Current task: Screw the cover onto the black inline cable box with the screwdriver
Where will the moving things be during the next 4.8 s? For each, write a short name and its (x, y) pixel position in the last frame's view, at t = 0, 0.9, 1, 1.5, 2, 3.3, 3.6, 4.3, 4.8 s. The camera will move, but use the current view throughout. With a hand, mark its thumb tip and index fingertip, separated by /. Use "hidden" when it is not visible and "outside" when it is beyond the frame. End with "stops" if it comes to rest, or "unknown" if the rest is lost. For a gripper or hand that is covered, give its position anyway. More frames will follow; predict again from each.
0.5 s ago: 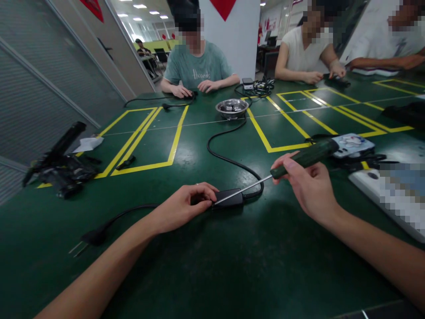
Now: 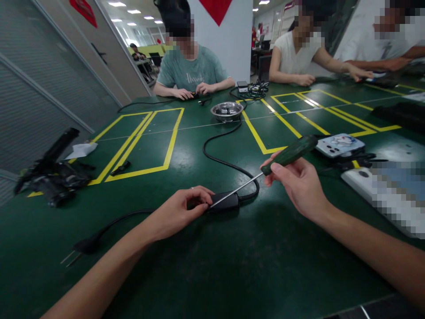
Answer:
green-handled screwdriver: (268, 169) (287, 197) (286, 198) (305, 185) stops
black cable box cover: (224, 199) (226, 199) (225, 199) (153, 172) (149, 169) (266, 167) (279, 163) (261, 143) (258, 159)
black cable box base: (224, 206) (227, 206) (226, 206) (155, 178) (151, 175) (152, 177) stops
circuit board with black power cable: (224, 202) (224, 202) (223, 202) (153, 175) (149, 172) (151, 174) (151, 174) (135, 166) (131, 161)
left hand: (209, 205)/(211, 208) (227, 216)/(233, 192) (224, 213)/(231, 191) (162, 175)/(158, 162) (156, 171)/(152, 164) (157, 176)/(147, 173) (157, 179)/(153, 172) (146, 167)/(133, 164) (141, 164)/(124, 160)
right hand: (273, 167)/(272, 159) (274, 175)/(278, 167) (273, 174)/(278, 167) (271, 174)/(279, 169) (276, 172)/(282, 172) (273, 155)/(267, 159) (288, 151)/(280, 153) (262, 144)/(258, 140) (176, 187)/(171, 176)

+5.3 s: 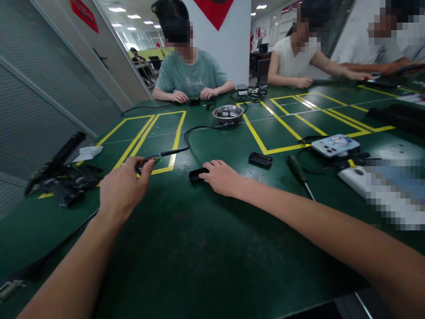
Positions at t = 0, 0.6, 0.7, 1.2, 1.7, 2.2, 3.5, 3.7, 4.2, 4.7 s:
black cable box cover: (260, 160) (260, 160) (260, 160) (260, 160) (260, 160) (260, 160) (260, 160) (260, 160) (264, 164) (269, 151)
black cable box base: (201, 175) (224, 218) stops
circuit board with black power cable: (146, 163) (196, 180) (203, 185) (225, 209) (228, 209) (226, 213) stops
left hand: (156, 165)/(145, 163) (198, 183)/(192, 176) (205, 189)/(199, 181) (231, 217)/(222, 206) (230, 227)/(226, 204) (228, 224)/(226, 207) (210, 221)/(202, 218) (212, 207)/(202, 211) (213, 196)/(208, 204) (213, 196)/(208, 204)
right hand: (206, 180)/(199, 179) (236, 227)/(224, 217) (237, 218)/(229, 205) (243, 204)/(237, 198) (244, 206)/(241, 201) (245, 209)/(243, 208) (250, 192)/(247, 185) (260, 173)/(259, 158) (268, 169)/(266, 160) (275, 153)/(271, 149)

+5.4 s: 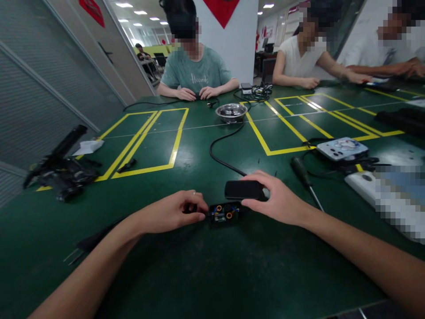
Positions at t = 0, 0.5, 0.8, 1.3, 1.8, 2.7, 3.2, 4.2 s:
green-handled screwdriver: (310, 186) (310, 186) (310, 186) (314, 193) (308, 169) (310, 148) (302, 154) (288, 163)
black cable box cover: (244, 190) (225, 211) (226, 209) (226, 201) stops
black cable box base: (224, 220) (224, 220) (224, 220) (227, 208) stops
small black screw: (259, 162) (259, 162) (259, 162) (259, 162) (259, 162) (260, 162) (241, 177) (232, 194)
left hand: (206, 215)/(208, 218) (208, 216)/(207, 220) (202, 190)/(205, 176) (232, 214)/(232, 187) (228, 214)/(231, 188) (228, 214)/(231, 200) stops
right hand: (245, 202)/(239, 183) (229, 224)/(224, 202) (261, 170)/(261, 158) (294, 175)/(303, 173) (292, 138)/(290, 150) (303, 138)/(305, 145) (309, 137)/(300, 149) (295, 145)/(289, 157)

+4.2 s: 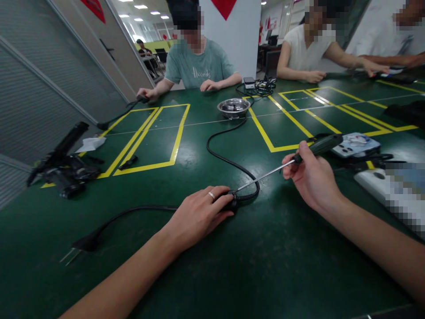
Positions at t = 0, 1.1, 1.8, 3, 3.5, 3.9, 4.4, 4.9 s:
green-handled screwdriver: (295, 159) (295, 161) (299, 160) (297, 155) (318, 148) (355, 132) (355, 134) (283, 165)
small black screw: (280, 171) (280, 171) (280, 171) (280, 171) (280, 171) (280, 171) (279, 172) (219, 196)
left hand: (230, 213)/(234, 198) (231, 213)/(231, 199) (231, 212)/(233, 198) (230, 212)/(234, 198) (230, 212)/(235, 197) (222, 215)/(222, 194) (219, 211)/(216, 198) (214, 189)/(221, 196)
right hand: (302, 140)/(295, 154) (298, 144)/(293, 157) (302, 145)/(296, 148) (307, 147)/(301, 140) (329, 128)/(322, 135) (359, 117)/(358, 118) (361, 118)/(359, 117) (297, 150)/(285, 157)

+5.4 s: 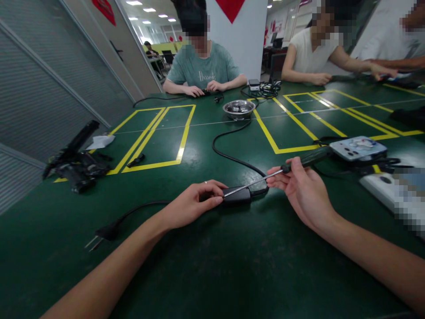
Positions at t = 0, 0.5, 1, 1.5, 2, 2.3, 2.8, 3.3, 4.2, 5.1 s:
green-handled screwdriver: (284, 169) (287, 168) (295, 172) (294, 168) (293, 169) (294, 170) (291, 167) (294, 169) (300, 192) (308, 193)
black cable box cover: (236, 194) (236, 194) (236, 194) (236, 194) (236, 194) (236, 194) (237, 194) (236, 193) (233, 192) (174, 160)
black cable box base: (236, 201) (236, 201) (237, 201) (237, 201) (237, 201) (237, 201) (238, 201) (237, 200) (235, 200) (175, 167)
circuit board with black power cable: (236, 197) (236, 196) (236, 196) (237, 197) (237, 196) (236, 196) (237, 196) (236, 196) (234, 195) (173, 164)
left hand: (222, 196)/(224, 202) (223, 208)/(227, 198) (225, 207)/(227, 198) (217, 203)/(227, 199) (218, 202)/(227, 199) (222, 196)/(228, 199) (221, 197)/(228, 200) (221, 197)/(227, 200) (230, 204)/(233, 179) (183, 168)/(176, 157)
right hand: (296, 157)/(286, 164) (298, 157)/(289, 162) (295, 166)/(291, 160) (295, 166)/(291, 153) (292, 170)/(289, 159) (292, 168)/(290, 157) (283, 168)/(283, 164) (284, 168)/(281, 162) (279, 173)/(281, 166) (285, 163)/(293, 161)

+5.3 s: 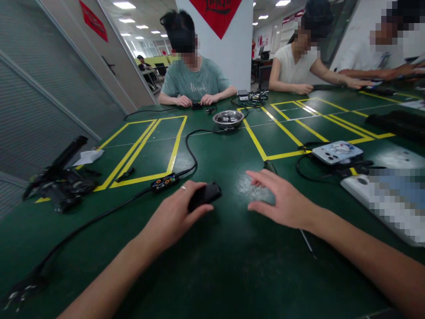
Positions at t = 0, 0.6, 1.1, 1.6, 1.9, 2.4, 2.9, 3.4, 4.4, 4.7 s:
black cable box cover: (205, 195) (242, 194) (263, 177) (258, 178) (266, 171) (245, 163) (249, 166) stops
black cable box base: (165, 187) (165, 187) (165, 190) (165, 194) (165, 194) (165, 194) (167, 190) (218, 216) (229, 218) (229, 219)
circuit board with black power cable: (164, 183) (164, 183) (162, 186) (152, 178) (152, 176) (150, 176) (151, 173) (169, 178) (208, 201) (222, 214)
left hand: (209, 206)/(205, 186) (201, 201)/(198, 181) (170, 190)/(166, 183) (165, 179)/(153, 176) (164, 178)/(151, 175) (163, 177)/(150, 175) (163, 175)/(148, 174) (181, 181)/(166, 177) (216, 209)/(208, 196) (228, 225)/(219, 208)
right hand: (252, 204)/(247, 173) (249, 197)/(245, 186) (270, 163)/(263, 169) (262, 165)/(248, 166) (269, 161)/(255, 160) (237, 170)/(233, 159) (162, 212)/(153, 206) (227, 233)/(210, 218) (245, 216)/(241, 211) (246, 210)/(237, 200)

